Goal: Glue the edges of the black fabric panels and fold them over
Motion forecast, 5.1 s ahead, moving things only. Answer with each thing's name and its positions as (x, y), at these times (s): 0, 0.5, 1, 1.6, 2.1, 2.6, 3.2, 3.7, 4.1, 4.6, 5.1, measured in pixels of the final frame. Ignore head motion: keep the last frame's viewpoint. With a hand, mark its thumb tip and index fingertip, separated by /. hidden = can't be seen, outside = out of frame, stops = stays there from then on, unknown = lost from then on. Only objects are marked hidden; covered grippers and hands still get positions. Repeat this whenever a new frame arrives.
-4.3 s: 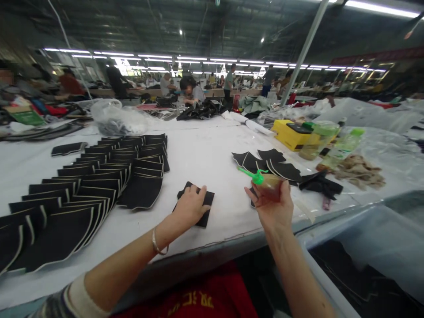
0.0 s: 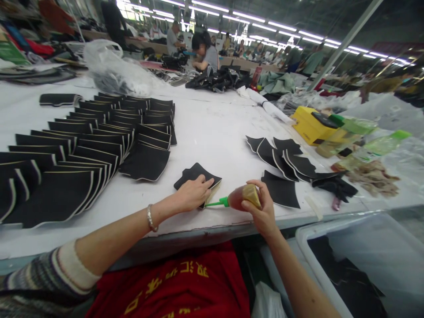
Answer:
glue bottle with green nozzle: (243, 198) (247, 189) (260, 188) (300, 198) (371, 226) outside outside (325, 214) (296, 202) (277, 189) (261, 183)
black fabric panel: (197, 183) (198, 182) (197, 183) (193, 178) (134, 169) (136, 165) (134, 174) stops
black fabric panel: (281, 190) (281, 190) (281, 190) (281, 190) (281, 190) (281, 190) (283, 192) (215, 185) (210, 184) (208, 181) (206, 180)
left hand: (209, 189)/(213, 181) (209, 189)/(213, 182) (208, 185)/(212, 180) (173, 175)/(168, 177) (130, 183)/(125, 189) (172, 177)/(175, 169) (265, 186)/(263, 177) (211, 186)/(208, 175) (218, 196)/(213, 189) (223, 184)/(219, 185) (223, 186)/(220, 185)
right hand: (241, 201)/(248, 184) (244, 191)/(252, 176) (264, 185)/(261, 178) (318, 194)/(290, 181) unknown

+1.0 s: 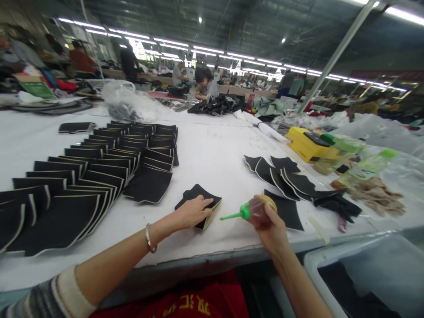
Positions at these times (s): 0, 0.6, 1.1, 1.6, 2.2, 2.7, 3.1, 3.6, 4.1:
glue bottle with green nozzle: (260, 209) (301, 219) (378, 250) outside outside (328, 237) (297, 225) (276, 210) (260, 205)
black fabric panel: (198, 205) (194, 201) (139, 192) (141, 188) (138, 197) stops
black fabric panel: (286, 211) (286, 211) (286, 211) (286, 211) (287, 213) (218, 207) (212, 206) (211, 203) (208, 201)
left hand: (209, 206)/(213, 201) (175, 197)/(170, 200) (133, 206)/(128, 212) (174, 199)/(177, 190) (266, 206)/(263, 197) (212, 207)/(209, 196) (219, 218)/(214, 211) (224, 205)/(220, 206) (223, 207)/(221, 205)
right hand: (264, 206)/(261, 198) (318, 216)/(290, 201) unknown

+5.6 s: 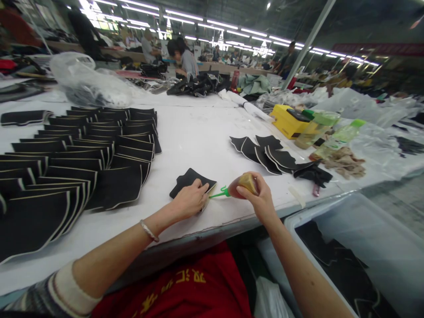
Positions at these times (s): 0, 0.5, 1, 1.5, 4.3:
glue bottle with green nozzle: (243, 186) (238, 196) (240, 195) (242, 196) (414, 261)
black fabric panel: (193, 185) (193, 186) (193, 186) (193, 186) (118, 198)
left hand: (206, 193)/(209, 186) (206, 194)/(208, 189) (206, 194)/(208, 190) (206, 193)/(208, 190) (245, 152)/(244, 149)
right hand: (237, 188)/(244, 177) (236, 197)/(240, 183) (239, 194)/(244, 181) (239, 198)/(243, 187) outside/(409, 245)

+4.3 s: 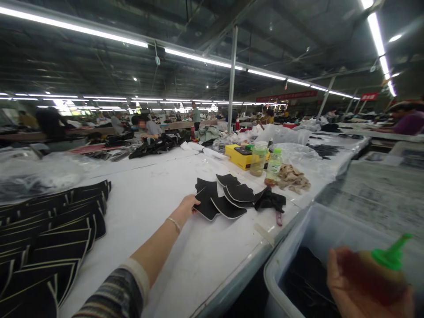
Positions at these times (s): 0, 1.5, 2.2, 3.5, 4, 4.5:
glue bottle with green nozzle: (378, 276) (221, 256) hidden (193, 266) (194, 268) (189, 290)
black fabric panel: (206, 204) (138, 288) (134, 282) (134, 284) stops
left hand: (203, 200)/(202, 197) (162, 297)/(165, 282) (161, 275)/(164, 277) (157, 292)/(164, 283) (152, 300)/(154, 304) (154, 299)/(156, 305)
right hand: (398, 281)/(365, 255) (219, 253)/(228, 235) unknown

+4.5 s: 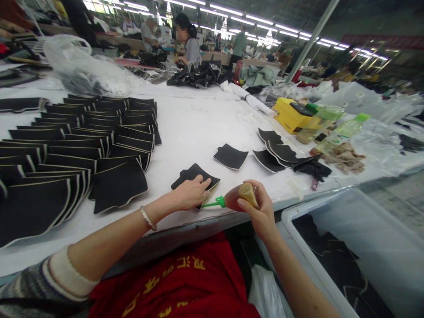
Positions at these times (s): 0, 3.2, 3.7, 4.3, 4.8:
glue bottle with green nozzle: (240, 198) hidden (281, 175) (289, 178) outside
black fabric panel: (195, 182) (108, 202) (104, 197) (108, 201) (108, 201)
left hand: (206, 194)/(204, 198) (72, 203)/(74, 202) (132, 206)/(124, 192) (190, 192)/(192, 183) (229, 169)/(235, 166)

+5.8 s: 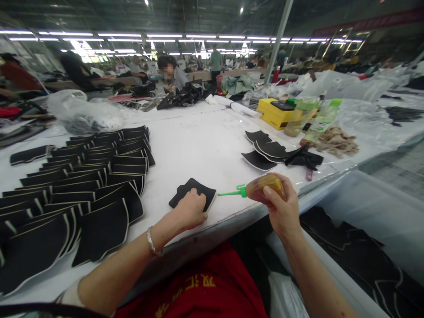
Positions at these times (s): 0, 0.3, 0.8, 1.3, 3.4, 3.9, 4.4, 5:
glue bottle with green nozzle: (264, 188) (264, 187) (262, 186) (242, 185) (235, 194) (235, 194) (233, 199) (235, 196)
left hand: (202, 212)/(201, 206) (201, 210)/(202, 206) (205, 208)/(204, 202) (205, 198)/(209, 194) unknown
right hand: (263, 187)/(271, 175) (263, 184)/(270, 173) (259, 186)/(268, 173) (232, 190)/(244, 170) (229, 195)/(237, 180) (229, 199)/(238, 183) stops

